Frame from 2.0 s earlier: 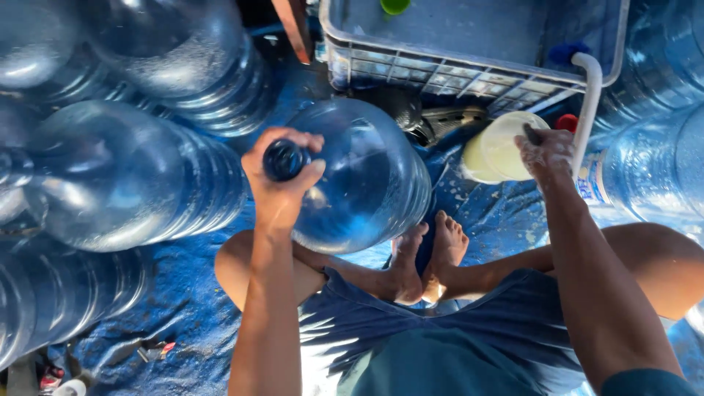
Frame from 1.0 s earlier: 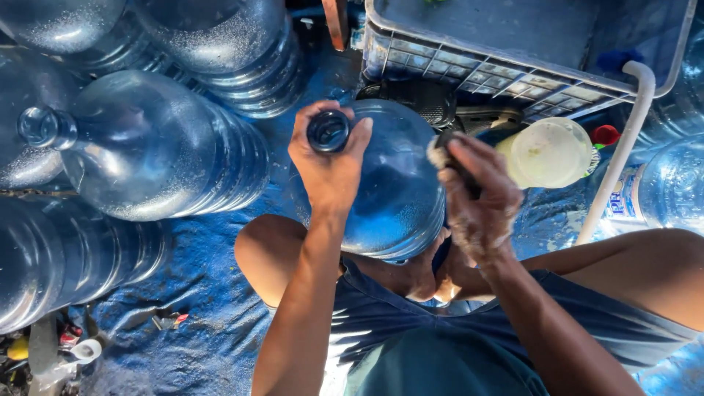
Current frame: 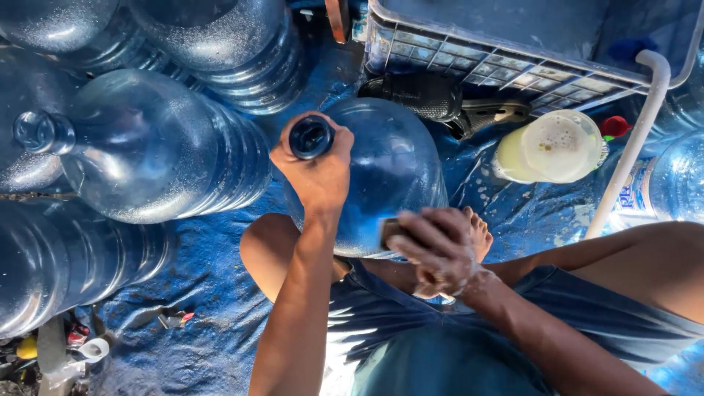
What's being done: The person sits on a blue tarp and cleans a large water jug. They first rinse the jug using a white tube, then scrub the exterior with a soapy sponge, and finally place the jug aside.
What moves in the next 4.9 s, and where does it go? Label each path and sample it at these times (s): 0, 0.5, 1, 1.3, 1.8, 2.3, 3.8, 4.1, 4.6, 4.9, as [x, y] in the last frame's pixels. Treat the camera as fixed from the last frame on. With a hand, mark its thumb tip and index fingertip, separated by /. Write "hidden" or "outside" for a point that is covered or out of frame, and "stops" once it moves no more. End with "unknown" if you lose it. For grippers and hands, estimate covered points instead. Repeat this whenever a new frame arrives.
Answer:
large blue water jug: [365, 174] [363, 177] [361, 178] [358, 178] [360, 174] [364, 182] [366, 187] [371, 187] [368, 191] [365, 194]
dark soapy sponge: [398, 233] [439, 171] [417, 169] [444, 177] [400, 203] [405, 225] [399, 189] [387, 216] [398, 164] [405, 157]
left hand: [337, 126]/[335, 129] [333, 134]/[326, 129] [333, 132]/[328, 128] [327, 135]/[324, 131] [325, 130]/[319, 124] [325, 137]/[319, 133] [344, 171]/[325, 164] [343, 169]/[333, 165] [339, 167]/[337, 161] [338, 166]/[336, 160]
right hand: [420, 265]/[392, 236] [443, 223]/[433, 184] [434, 215]/[418, 182] [435, 226]/[436, 191] [412, 249]/[401, 215] [424, 257]/[405, 222] [439, 226]/[394, 197] [403, 243]/[379, 216] [417, 203]/[386, 173] [422, 209]/[382, 179]

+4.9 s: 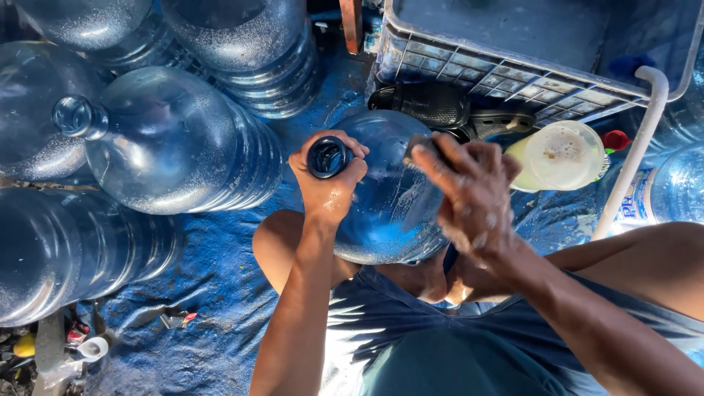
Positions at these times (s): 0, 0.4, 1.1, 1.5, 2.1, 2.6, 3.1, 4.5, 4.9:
large blue water jug: [383, 186] [384, 188] [384, 184] [382, 183] [393, 174] [395, 178] [384, 183] stops
dark soapy sponge: [422, 152] [411, 172] [441, 165] [423, 215] [445, 174] [398, 223] [424, 150] [449, 175] [444, 179]
left hand: [357, 160]/[357, 153] [356, 158]/[357, 150] [353, 149]/[338, 138] [350, 149]/[338, 146] [370, 154]/[354, 143] [370, 161]/[359, 149] [367, 169]/[354, 158] [359, 169]/[343, 158] [358, 166]/[338, 155]
right hand: [436, 204]/[402, 170] [435, 221]/[407, 168] [458, 187]/[451, 156] [445, 244]/[416, 229] [453, 229]/[433, 188] [436, 227]/[396, 205] [457, 198]/[413, 166] [455, 209]/[450, 184] [445, 222]/[439, 199]

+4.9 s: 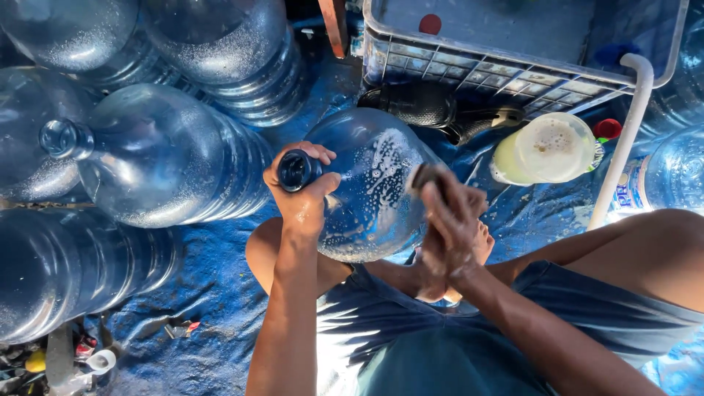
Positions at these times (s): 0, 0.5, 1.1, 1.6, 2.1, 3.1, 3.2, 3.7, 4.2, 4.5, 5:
dark soapy sponge: [425, 179] [412, 230] [391, 196] [416, 153] [410, 230] [389, 210] [398, 215] [404, 166] [421, 230] [410, 239] [422, 156]
left hand: [340, 170]/[319, 161] [338, 172]/[316, 163] [335, 172]/[316, 146] [333, 135]/[319, 129] [325, 132]/[313, 145] [335, 156]/[316, 153] [334, 151]/[320, 155] [343, 150]/[325, 145] [337, 153]/[319, 147] [339, 151]/[323, 145] [349, 169]/[332, 157]
right hand: [428, 222]/[421, 199] [425, 252]/[405, 230] [423, 218]/[395, 202] [444, 191]/[419, 169] [418, 249]/[405, 229] [424, 228]/[395, 212] [429, 226]/[395, 213] [433, 199]/[403, 174] [428, 252]/[413, 232] [421, 255]/[408, 241] [448, 207]/[403, 172]

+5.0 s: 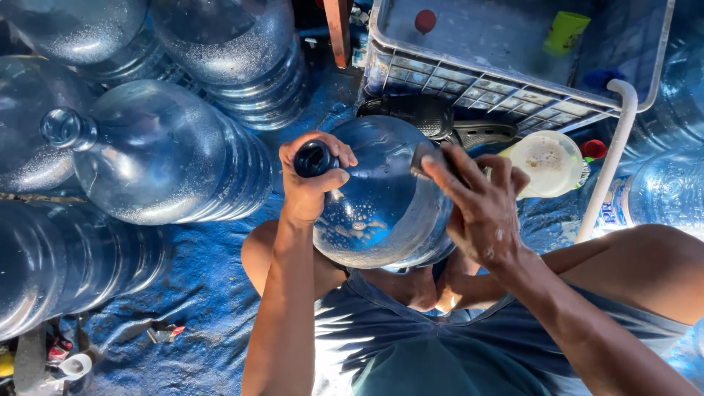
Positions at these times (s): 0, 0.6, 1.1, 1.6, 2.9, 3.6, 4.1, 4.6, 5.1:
large blue water jug: [380, 191] [366, 195] [368, 200] [365, 197] [382, 195] [375, 194] [367, 195] [384, 188] [386, 168]
dark soapy sponge: [427, 162] [404, 188] [406, 176] [379, 169] [421, 180] [442, 187] [397, 236] [548, 149] [524, 132]
left hand: [354, 171]/[339, 159] [367, 183]/[355, 173] [372, 183]/[360, 180] [358, 165]/[335, 134] [356, 174]/[323, 136] [349, 159]/[324, 157] [317, 173]/[305, 169] [342, 161]/[315, 144] [351, 131]/[318, 115]
right hand: [449, 212]/[408, 176] [428, 226]/[401, 193] [429, 217]/[399, 177] [390, 206]/[384, 153] [435, 239]/[413, 191] [446, 226]/[433, 201] [422, 252]/[407, 235] [535, 157]/[538, 144] [526, 150]/[534, 125]

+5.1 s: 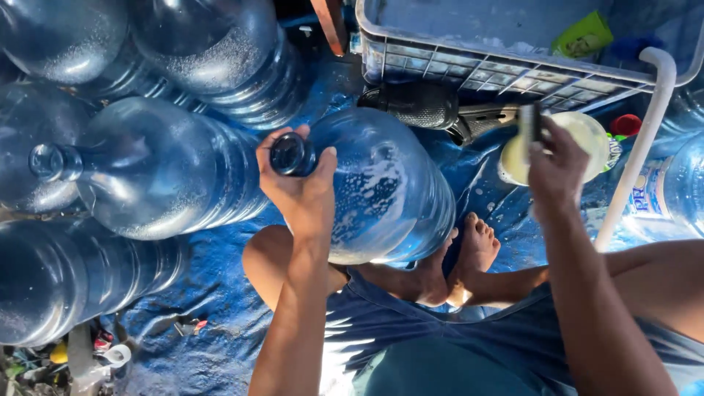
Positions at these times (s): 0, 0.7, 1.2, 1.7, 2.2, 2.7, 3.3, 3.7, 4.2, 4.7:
large blue water jug: [368, 186] [349, 200] [350, 200] [353, 196] [359, 199] [359, 201] [355, 206] [355, 208] [345, 209] [358, 204]
dark soapy sponge: [530, 129] [376, 222] [408, 221] [409, 191] [380, 251] [407, 179] [380, 213] [372, 203] [369, 156] [388, 242]
left hand: [329, 150]/[293, 136] [311, 155]/[297, 154] [313, 155]/[301, 152] [324, 152]/[314, 149] [320, 163]/[311, 162] [336, 178]/[322, 172] [330, 184]/[321, 179] [328, 189]/[314, 182] [325, 188]/[308, 179] [313, 174]/[286, 168]
right hand: [533, 149]/[543, 121] [411, 251]/[392, 220] [423, 251]/[410, 231] [424, 233]/[409, 207] [407, 266]/[387, 253] [438, 222]/[402, 191] [429, 246]/[375, 212] [403, 251]/[367, 201] [396, 205]/[363, 160] [416, 264]/[389, 242]

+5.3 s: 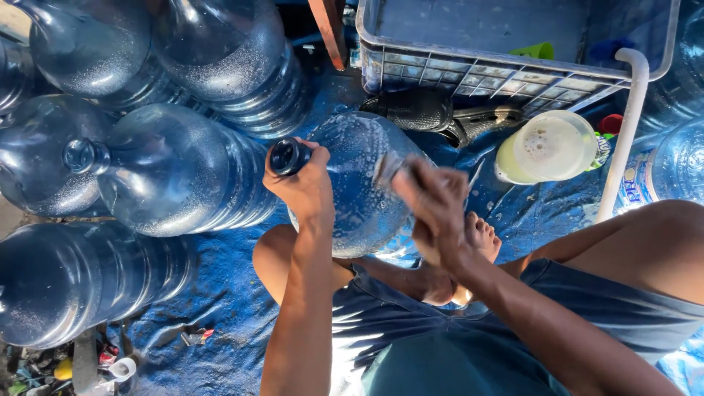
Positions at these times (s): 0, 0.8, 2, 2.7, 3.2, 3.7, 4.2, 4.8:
large blue water jug: [360, 186] [382, 179] [371, 187] [376, 196] [377, 187] [370, 188] [366, 194] [379, 198]
dark soapy sponge: [391, 172] [392, 217] [411, 165] [413, 205] [410, 150] [371, 227] [416, 147] [385, 143]
left hand: [319, 151]/[306, 145] [326, 161]/[302, 151] [336, 171]/[315, 159] [336, 160]/[312, 151] [342, 165]/[319, 156] [346, 168]/[326, 161] [365, 186]/[356, 175] [388, 177]/[384, 170]
right hand: [409, 217]/[398, 183] [429, 232]/[401, 211] [427, 207]/[408, 182] [433, 224]/[416, 206] [431, 183]/[403, 158] [413, 238]/[366, 206] [442, 195]/[406, 154] [389, 163]/[354, 144]

